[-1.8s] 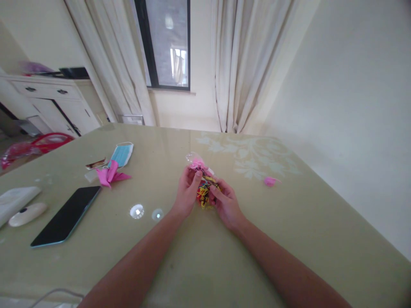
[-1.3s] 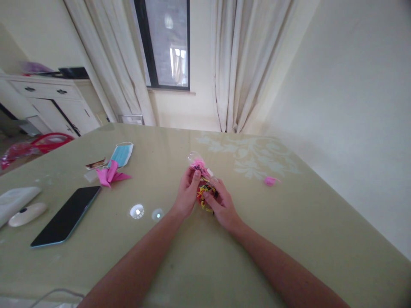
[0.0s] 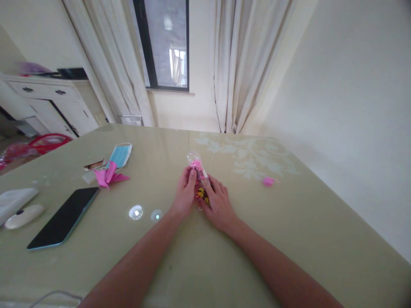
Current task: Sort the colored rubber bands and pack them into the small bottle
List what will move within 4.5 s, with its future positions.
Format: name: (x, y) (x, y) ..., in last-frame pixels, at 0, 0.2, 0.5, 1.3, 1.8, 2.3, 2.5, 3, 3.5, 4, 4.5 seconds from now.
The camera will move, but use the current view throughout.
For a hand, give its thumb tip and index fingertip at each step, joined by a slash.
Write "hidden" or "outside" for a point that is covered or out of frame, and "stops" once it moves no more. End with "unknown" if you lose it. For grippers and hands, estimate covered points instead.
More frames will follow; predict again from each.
left hand: (196, 170)/(198, 169) (193, 168)/(195, 169) (194, 169)/(198, 169) (194, 169)/(197, 168) (193, 168)/(194, 168) (193, 169)/(195, 167) (192, 168)/(195, 167) (191, 168)/(193, 167) (194, 168)/(194, 167) (197, 169)/(192, 162) (194, 166)/(191, 164)
right hand: (200, 196)/(199, 176) (200, 197)/(198, 177) (199, 197)/(198, 177) (199, 199)/(198, 180) (201, 194)/(196, 182) (201, 193)/(196, 184) (201, 192)/(195, 186) (203, 192)/(196, 184) (206, 190)/(199, 184) (207, 188)/(202, 184) (204, 193)/(200, 177)

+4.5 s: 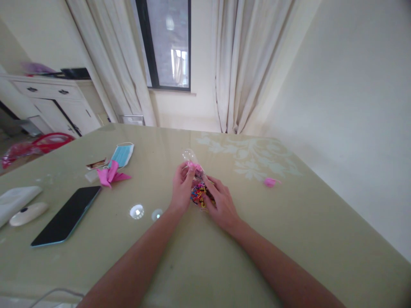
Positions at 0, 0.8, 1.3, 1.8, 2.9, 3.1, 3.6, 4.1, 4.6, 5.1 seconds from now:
small clear plastic bottle: (193, 163) (196, 164) (197, 164) (202, 166) (198, 166) (196, 165) (194, 163) (196, 163) (198, 164) (191, 161)
left hand: (195, 166)/(192, 163) (196, 167)/(194, 164) (198, 168)/(196, 164) (201, 170)/(201, 165) (197, 168)/(198, 164) (196, 168)/(197, 164) (195, 167)/(193, 160) (198, 168)/(195, 160) (200, 169)/(196, 161) (191, 164)/(191, 159)
right hand: (205, 193)/(201, 176) (203, 195)/(200, 177) (200, 195)/(201, 174) (200, 196)/(202, 173) (200, 196)/(198, 178) (203, 195)/(198, 180) (205, 194)/(200, 187) (206, 192)/(201, 185) (206, 192)/(201, 183) (207, 193)/(200, 178)

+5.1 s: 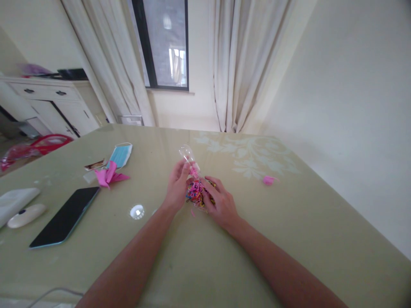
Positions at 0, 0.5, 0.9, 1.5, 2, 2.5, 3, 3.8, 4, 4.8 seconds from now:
small clear plastic bottle: (189, 161) (204, 169) (194, 162) (197, 165) (187, 158) (190, 160) (210, 164) (296, 168) stops
bunch of colored rubber bands: (198, 193) (201, 197) (198, 194) (199, 195) (198, 194) (206, 196) (206, 196) (211, 192) (212, 190) (205, 188)
left hand: (189, 163)/(190, 159) (202, 171)/(204, 164) (194, 167)/(194, 161) (196, 168)/(196, 160) (189, 164)/(185, 155) (193, 166)/(190, 157) (205, 174)/(195, 158) (214, 198)/(213, 184) (211, 193)/(212, 184) (202, 177)/(198, 166)
right hand: (205, 192)/(199, 178) (199, 195)/(203, 170) (202, 193)/(197, 177) (199, 195)/(197, 176) (205, 191)/(200, 176) (218, 182)/(214, 169) (226, 171)/(228, 165) (288, 161)/(294, 159) (285, 163)/(293, 159) (282, 166)/(298, 161)

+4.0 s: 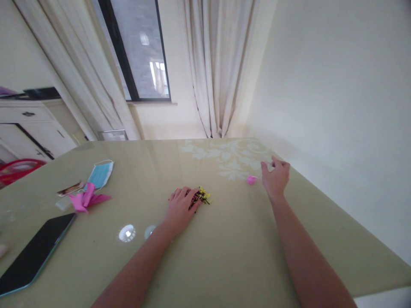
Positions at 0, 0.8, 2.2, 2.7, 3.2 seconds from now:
bunch of colored rubber bands: (198, 198) (189, 197) (176, 197) (176, 198) (173, 189)
left hand: (199, 201)/(199, 191) (187, 186)/(183, 175) (174, 185)/(176, 178) (179, 213)/(180, 191) (176, 198)/(176, 176)
right hand: (263, 162)/(271, 157) (261, 165)/(274, 159) (185, 193)/(180, 185) (176, 207)/(178, 190) (184, 193)/(176, 182)

